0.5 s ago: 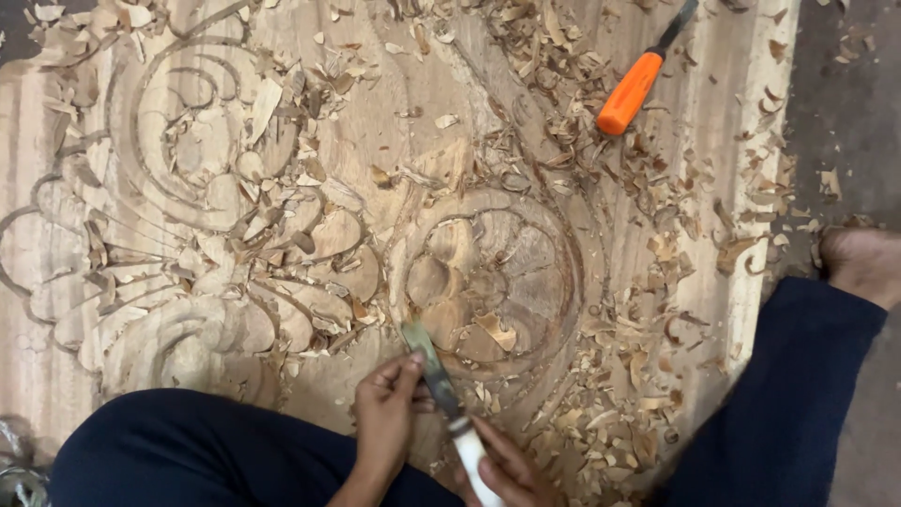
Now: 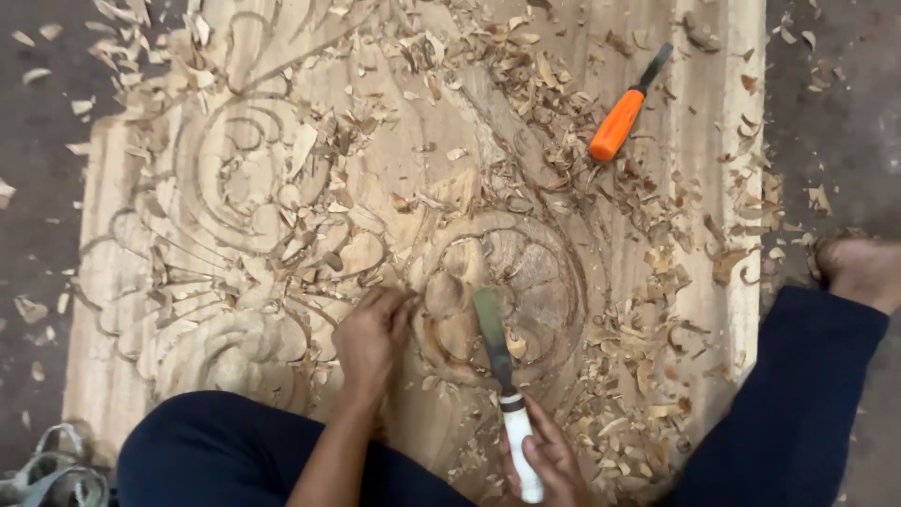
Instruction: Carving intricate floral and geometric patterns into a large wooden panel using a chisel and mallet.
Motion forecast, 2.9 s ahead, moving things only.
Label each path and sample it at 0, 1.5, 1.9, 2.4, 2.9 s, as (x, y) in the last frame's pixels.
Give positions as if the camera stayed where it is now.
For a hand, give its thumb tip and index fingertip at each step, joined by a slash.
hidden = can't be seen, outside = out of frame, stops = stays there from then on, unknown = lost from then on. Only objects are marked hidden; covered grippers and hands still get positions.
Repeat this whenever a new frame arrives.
white-handled chisel: (508, 393) (428, 403) (409, 393) (458, 401) (432, 386)
left hand: (416, 301)/(413, 292) (409, 329)/(416, 337) (368, 334)/(379, 342) (431, 345)/(432, 362) (407, 318)/(413, 339)
right hand: (526, 442)/(522, 394) (432, 448)/(443, 402) (427, 456)/(427, 405) (471, 454)/(472, 408) (433, 431)/(445, 380)

